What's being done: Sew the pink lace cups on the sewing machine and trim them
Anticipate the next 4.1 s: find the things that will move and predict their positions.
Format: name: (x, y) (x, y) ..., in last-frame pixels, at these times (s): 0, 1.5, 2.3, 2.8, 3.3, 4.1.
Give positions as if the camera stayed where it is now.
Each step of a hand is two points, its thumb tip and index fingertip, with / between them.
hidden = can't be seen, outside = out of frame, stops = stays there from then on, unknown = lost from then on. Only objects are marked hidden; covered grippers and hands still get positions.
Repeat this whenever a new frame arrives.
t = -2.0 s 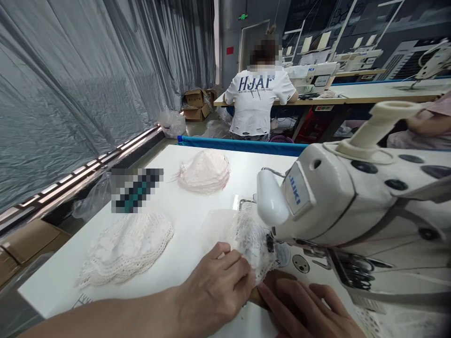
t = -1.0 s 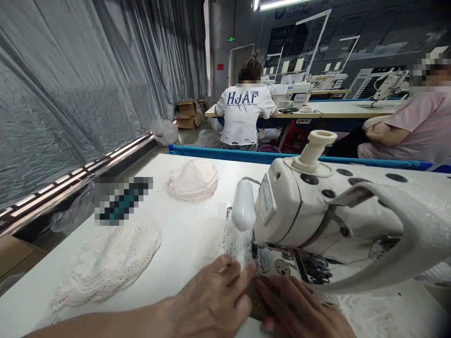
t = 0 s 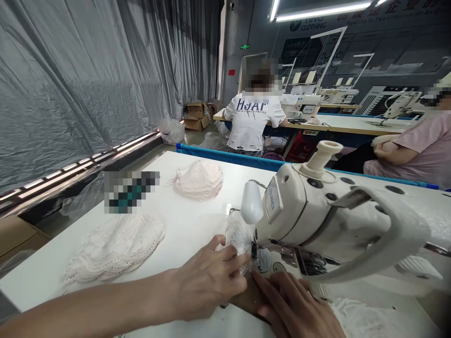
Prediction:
pale pink lace cup with mesh lining: (237, 238) (237, 236) (239, 245) (238, 236) (233, 249) hidden
left hand: (225, 283)/(235, 285) (263, 311)/(257, 265) outside/(245, 302) (265, 328)/(247, 282) (246, 230)/(244, 226) unknown
right hand: (266, 302)/(254, 273) (272, 302)/(260, 270) (273, 321)/(261, 287) (272, 311)/(261, 281) (270, 301)/(260, 281) unknown

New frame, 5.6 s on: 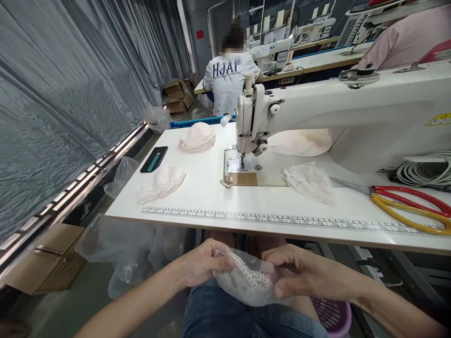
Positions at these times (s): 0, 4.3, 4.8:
pale pink lace cup with mesh lining: (249, 280) (257, 270) (265, 281)
left hand: (235, 262)/(237, 269) (248, 240)/(264, 262) (262, 277)/(268, 274)

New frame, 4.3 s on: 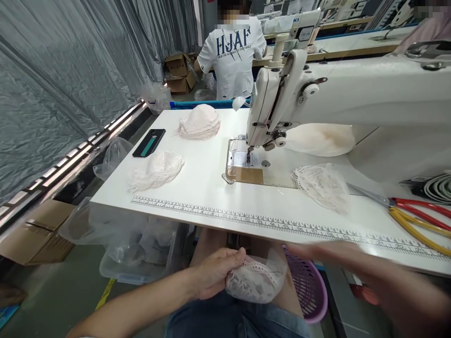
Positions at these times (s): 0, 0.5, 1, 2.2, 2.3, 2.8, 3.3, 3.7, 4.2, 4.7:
pale pink lace cup with mesh lining: (255, 278) (263, 291) (263, 293) (277, 284) (277, 281) (284, 292) (277, 298) (280, 294) stops
left hand: (248, 245)/(263, 268) (263, 292)/(267, 282) (277, 286)/(276, 288) (274, 274)/(266, 286) (283, 282)/(274, 290) (284, 296)/(280, 302) (285, 313)/(276, 307) (274, 310)/(282, 315) (282, 310)/(279, 315) (270, 289)/(269, 296)

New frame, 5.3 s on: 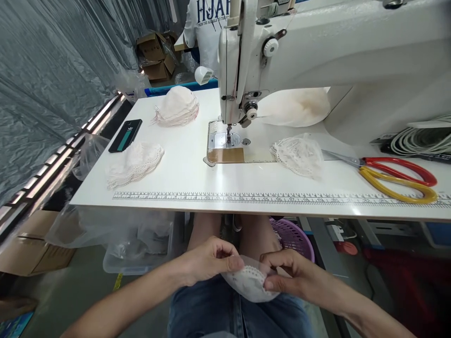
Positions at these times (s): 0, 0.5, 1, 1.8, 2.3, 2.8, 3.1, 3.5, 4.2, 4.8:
pale pink lace cup with mesh lining: (252, 281) (246, 277) (244, 275) (242, 275) (241, 275) (248, 279) (242, 274) (238, 273) (248, 282) (242, 231)
left hand: (250, 261)/(240, 272) (250, 284)/(241, 276) (252, 283)/(246, 275) (238, 267)/(226, 263) (237, 270)/(228, 264) (244, 279)/(240, 273) (242, 284)/(238, 273) (232, 288)/(231, 273) (254, 295)/(249, 283) (260, 229)/(250, 221)
right hand: (262, 285)/(265, 292) (256, 289)/(259, 289) (251, 281)/(256, 286) (262, 290)/(263, 291) (259, 291)/(263, 293) (259, 299)/(258, 288) (245, 277)/(251, 284) (246, 279)/(253, 286) (266, 292)/(270, 297) (261, 225)/(249, 231)

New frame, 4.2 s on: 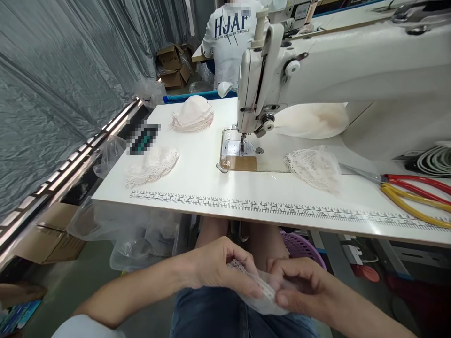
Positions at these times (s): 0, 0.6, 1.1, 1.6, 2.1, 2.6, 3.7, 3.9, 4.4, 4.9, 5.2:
pale pink lace cup with mesh lining: (261, 291) (256, 238) (226, 183) (229, 177) (228, 160) (229, 153) (226, 141) (234, 162) (228, 174) (235, 210) (242, 150)
left hand: (268, 304)/(262, 292) (277, 237)/(264, 229) (245, 165)/(237, 165) (236, 159)/(238, 162) (230, 148)/(236, 150) (230, 146)/(234, 147) (232, 155)/(234, 159) (232, 156)/(237, 156) (236, 154)/(230, 164) (245, 170)/(240, 180) (227, 150)/(228, 157)
right hand: (280, 303)/(283, 310) (275, 234)/(263, 239) (253, 170)/(246, 172) (251, 160)/(244, 165) (250, 160)/(243, 156) (250, 162)/(244, 152) (252, 159)/(246, 155) (249, 160)/(249, 154) (239, 173)/(245, 178) (254, 215)/(260, 224) (268, 158)/(261, 170)

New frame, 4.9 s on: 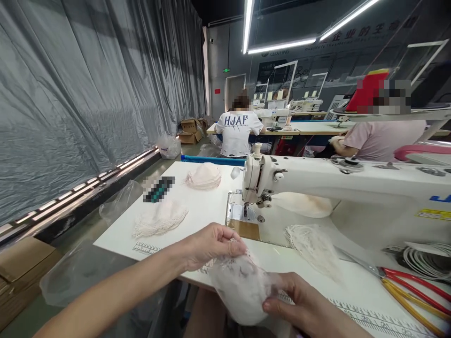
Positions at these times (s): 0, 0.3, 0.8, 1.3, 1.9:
pale pink lace cup with mesh lining: (241, 287) (247, 225) (220, 263) (221, 267) (228, 285)
left hand: (252, 249)/(246, 254) (238, 227)/(237, 230) (232, 239)/(236, 236) (237, 245)/(236, 238) (235, 260)/(232, 259)
right hand: (258, 297)/(265, 311) (268, 235)/(262, 244) (276, 239)/(266, 238) (248, 249)/(250, 249) (248, 261)/(254, 274)

